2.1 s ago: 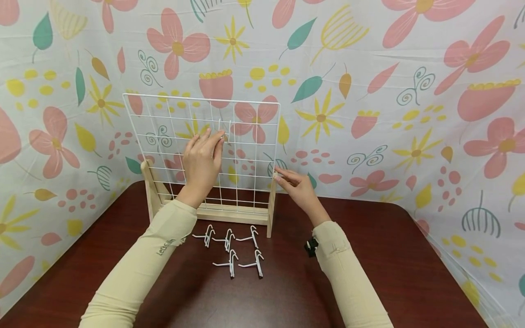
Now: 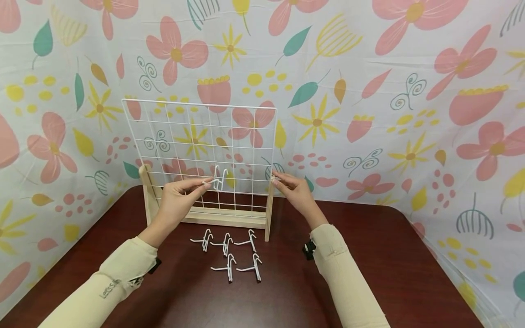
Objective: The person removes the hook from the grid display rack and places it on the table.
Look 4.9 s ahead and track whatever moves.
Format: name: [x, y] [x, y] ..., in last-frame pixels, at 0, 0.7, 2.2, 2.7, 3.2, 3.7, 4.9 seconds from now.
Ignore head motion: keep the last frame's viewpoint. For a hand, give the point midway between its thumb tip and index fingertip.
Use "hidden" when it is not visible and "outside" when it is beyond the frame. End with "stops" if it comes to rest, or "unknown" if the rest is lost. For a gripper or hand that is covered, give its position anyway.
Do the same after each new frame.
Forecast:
white metal display hook: [218, 179] [217, 203] [208, 261] [204, 264] [202, 263] [204, 264] [202, 267]
left hand: [219, 183] [216, 207] [211, 260] [207, 262] [207, 260] [207, 260] [201, 266]

